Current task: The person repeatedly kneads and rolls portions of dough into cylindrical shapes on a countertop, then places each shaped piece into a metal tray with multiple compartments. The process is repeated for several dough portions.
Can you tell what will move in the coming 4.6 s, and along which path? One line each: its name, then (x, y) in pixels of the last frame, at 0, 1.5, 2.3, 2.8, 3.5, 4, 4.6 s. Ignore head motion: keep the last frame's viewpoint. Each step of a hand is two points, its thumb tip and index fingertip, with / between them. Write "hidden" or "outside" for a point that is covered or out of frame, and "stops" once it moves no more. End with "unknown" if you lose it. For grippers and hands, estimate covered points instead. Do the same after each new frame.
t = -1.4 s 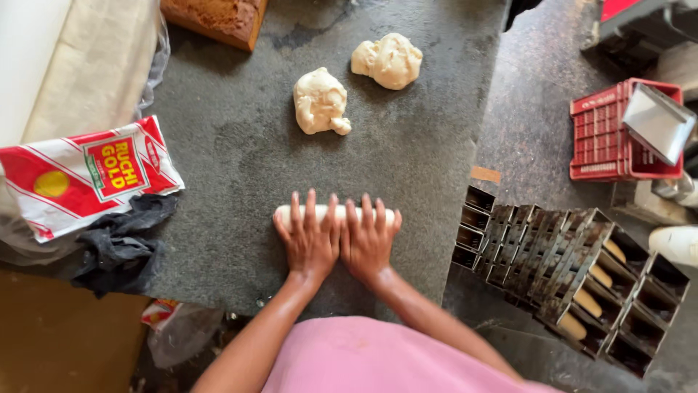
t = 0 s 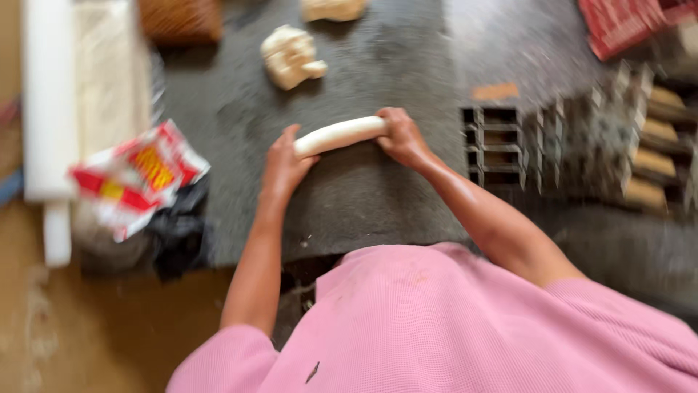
pale dough portion: (340, 134) (662, 185) outside stops
pale dough portion: hidden hidden (428, 44) (428, 44) (501, 128) (450, 151) (467, 171)
left hand: (319, 154)/(297, 122) (601, 189)/(597, 173) (594, 183)/(584, 168) (450, 136)/(442, 131) (504, 141)/(489, 126) (429, 130)/(421, 133) (453, 146)/(433, 148)
right hand: (376, 138)/(377, 113) (668, 190)/(674, 196) (630, 174)/(633, 177) (508, 177)/(509, 173) (516, 134)/(486, 120) (480, 119)/(446, 124) (463, 131)/(440, 139)

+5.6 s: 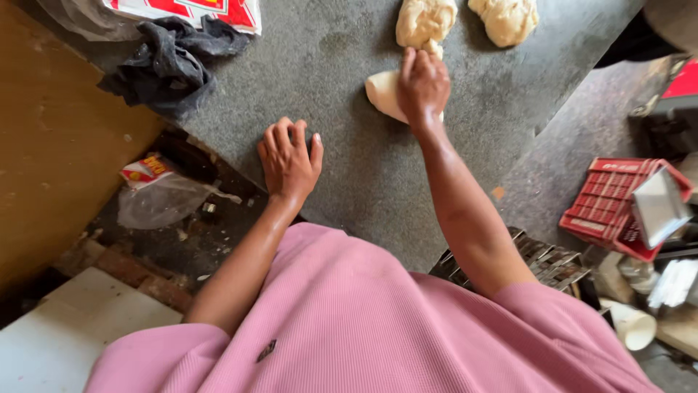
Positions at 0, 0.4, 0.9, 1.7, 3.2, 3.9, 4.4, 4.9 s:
pale dough portion: (399, 97) (392, 132) (389, 145) (406, 165) (407, 129) (403, 129) (395, 149) (398, 117)
left hand: (319, 139)/(304, 128) (385, 91)/(381, 79) (391, 140)/(395, 107) (357, 128)/(349, 117) (406, 130)/(405, 116) (406, 130)/(399, 121) (404, 117)/(411, 82) (400, 112)/(416, 82)
right hand: (407, 63)/(410, 62) (424, 72)/(409, 77) (388, 137)/(411, 114) (458, 166)/(463, 162) (409, 114)/(409, 116) (418, 116)/(409, 123) (402, 122)/(428, 96) (389, 114)/(423, 87)

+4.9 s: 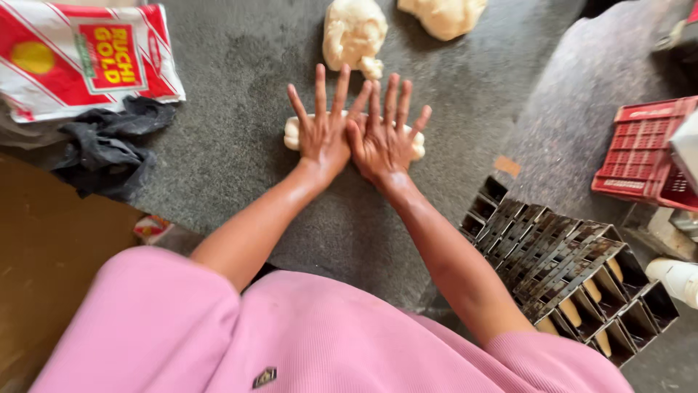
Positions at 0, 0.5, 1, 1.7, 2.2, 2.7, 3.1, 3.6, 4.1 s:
pale dough portion: (353, 138) (353, 154) (351, 155) (381, 174) (549, 300) outside (648, 325) (636, 326) (649, 357)
left hand: (361, 128)/(367, 94) (357, 137)/(354, 118) (356, 139)/(354, 110) (346, 183)/(339, 145) (517, 282)/(520, 253) (681, 357)/(693, 342) (592, 306)/(601, 288) (580, 329)/(574, 309) (579, 320)/(576, 299)
right hand: (350, 133)/(377, 96) (367, 134)/(376, 114) (366, 136)/(376, 114) (408, 188)/(418, 163) (559, 322)/(573, 313) outside (645, 329)/(647, 323) (627, 324)/(630, 318) (584, 309)/(584, 307)

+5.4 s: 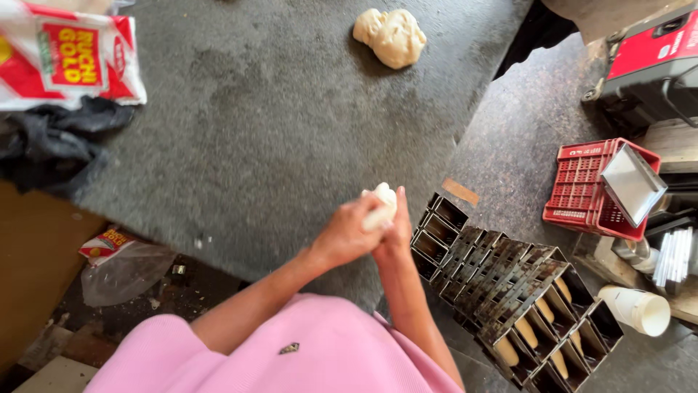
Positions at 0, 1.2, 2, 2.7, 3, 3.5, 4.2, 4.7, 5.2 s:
pale dough portion: (380, 207) (340, 184) (353, 173) (365, 167) (367, 182) (373, 180) (360, 168) (366, 138) (373, 168)
left hand: (385, 217)/(376, 190) (265, 170)/(248, 166) (358, 148)/(355, 121) (338, 152)/(326, 140) (310, 164)/(300, 155) (388, 156)/(374, 148) (363, 168)/(362, 162) (365, 154)/(364, 145) (393, 116)/(389, 88)
right hand: (408, 189)/(377, 184) (337, 205)/(346, 192) (356, 137)/(364, 110) (400, 167)/(418, 160) (435, 187)/(440, 182) (396, 153)/(400, 151) (367, 156)/(368, 161) (366, 145)/(366, 145) (403, 117)/(418, 105)

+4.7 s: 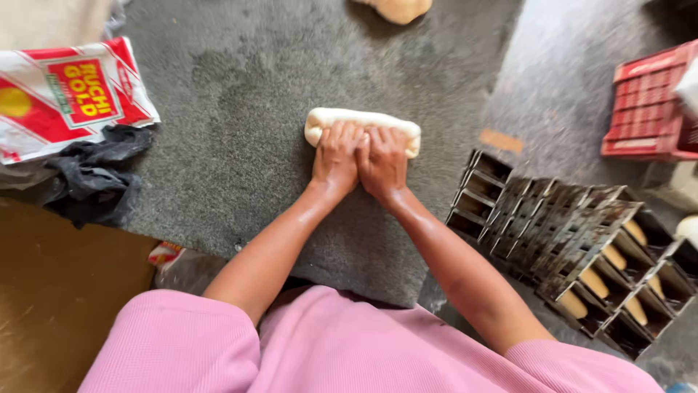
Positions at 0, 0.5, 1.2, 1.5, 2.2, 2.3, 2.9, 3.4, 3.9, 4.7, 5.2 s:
pale dough portion: (362, 129) (371, 171) (363, 128) (363, 160) (391, 158) (386, 160) (675, 359) (601, 372) stops
pale dough portion: (397, 9) (397, 9) (397, 9) (397, 9) (397, 9) (397, 9) (397, 9) (397, 9) (397, 9) (397, 9) outside
left hand: (364, 146)/(362, 135) (386, 104)/(375, 72) (366, 119)/(379, 92) (365, 173)/(370, 144) (349, 164)/(338, 103) (341, 170)/(341, 113) (561, 321)/(559, 296) (602, 320)/(616, 304) (528, 285)/(527, 262) (398, 109)/(389, 87) outside
right hand: (362, 137)/(363, 135) (397, 105)/(414, 85) (368, 123)/(386, 89) (364, 170)/(380, 140) (403, 164)/(428, 125) (405, 162)/(412, 134) (596, 347)/(604, 339) (627, 328)/(639, 328) (582, 306)/(584, 307) (418, 227)/(422, 216) (364, 244)/(372, 225)

